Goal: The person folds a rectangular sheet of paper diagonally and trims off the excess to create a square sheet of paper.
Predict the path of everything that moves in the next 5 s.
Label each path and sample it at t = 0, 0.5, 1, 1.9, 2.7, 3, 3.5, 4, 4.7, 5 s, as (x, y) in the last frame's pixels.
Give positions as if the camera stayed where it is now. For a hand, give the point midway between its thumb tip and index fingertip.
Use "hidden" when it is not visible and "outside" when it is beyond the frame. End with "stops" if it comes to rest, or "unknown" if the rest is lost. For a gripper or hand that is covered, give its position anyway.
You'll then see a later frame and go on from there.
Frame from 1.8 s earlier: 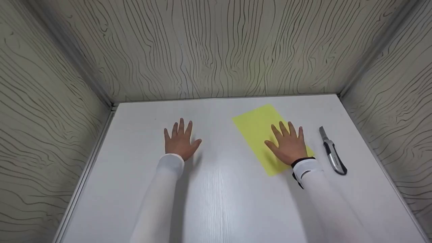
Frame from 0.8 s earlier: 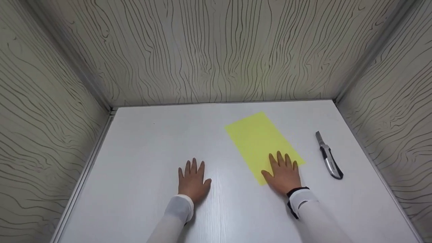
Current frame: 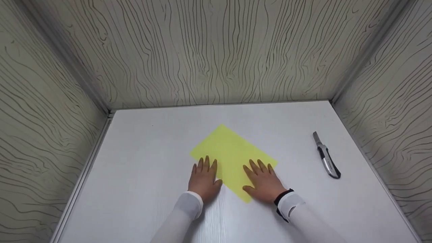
yellow sheet of paper: (233, 161) (230, 164) (227, 166) (223, 174) (222, 174) stops
left hand: (222, 175) (226, 179) (224, 184) (224, 195) (225, 196) (222, 194) (221, 196) (219, 198) (220, 201) (219, 195)

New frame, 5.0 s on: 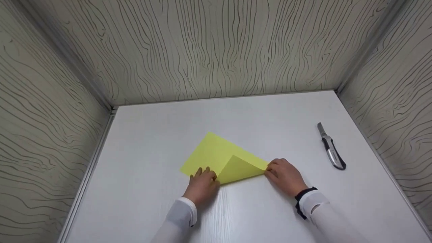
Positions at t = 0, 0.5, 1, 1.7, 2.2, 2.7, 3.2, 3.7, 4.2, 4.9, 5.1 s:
left hand: (222, 188) (218, 185) (218, 179) (218, 173) (218, 171) (218, 170) stops

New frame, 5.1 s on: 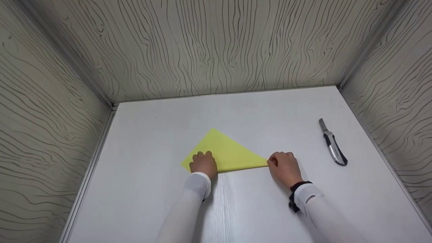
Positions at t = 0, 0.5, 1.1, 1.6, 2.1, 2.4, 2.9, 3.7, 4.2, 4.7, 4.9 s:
left hand: (217, 164) (218, 164) (217, 164) (218, 164) (218, 164) (218, 164) (217, 164) (248, 180) (246, 183) (242, 186) unknown
right hand: (274, 167) (275, 167) (268, 165) (268, 165) (262, 167) (259, 167) (253, 163) stops

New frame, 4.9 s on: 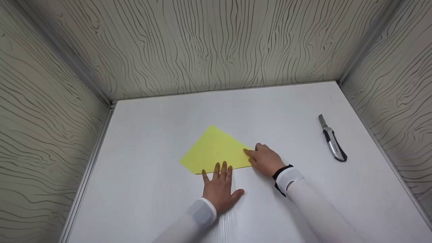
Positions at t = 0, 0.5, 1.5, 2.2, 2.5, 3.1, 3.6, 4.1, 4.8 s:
right hand: (251, 160) (245, 163) (248, 162) (255, 161) (259, 160) (265, 159) (272, 158) (275, 158) (278, 158)

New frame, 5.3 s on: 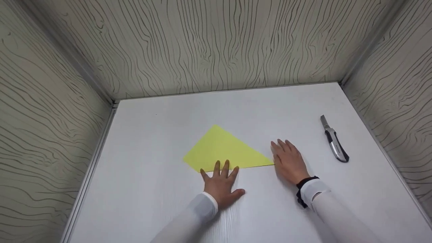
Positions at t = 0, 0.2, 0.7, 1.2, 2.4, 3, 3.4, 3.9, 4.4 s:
left hand: (247, 184) (247, 183) (243, 181) (235, 180) (235, 182) (237, 183) unknown
right hand: (278, 155) (262, 163) (251, 178) (250, 177) (243, 167) (248, 160) (251, 160) (256, 160) (256, 161)

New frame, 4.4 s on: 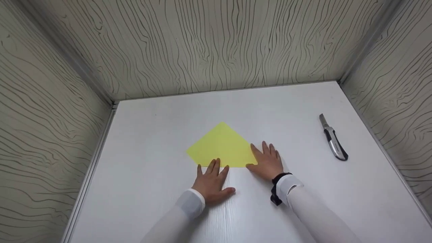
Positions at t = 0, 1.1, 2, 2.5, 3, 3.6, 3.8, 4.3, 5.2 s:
yellow sheet of paper: (226, 150) (226, 150) (226, 150) (226, 150) (226, 150) (226, 150) (226, 150) (226, 150) (238, 153)
right hand: (255, 160) (259, 162) (270, 161) (272, 161) (278, 161) (282, 161) (283, 162) (284, 162) (265, 150)

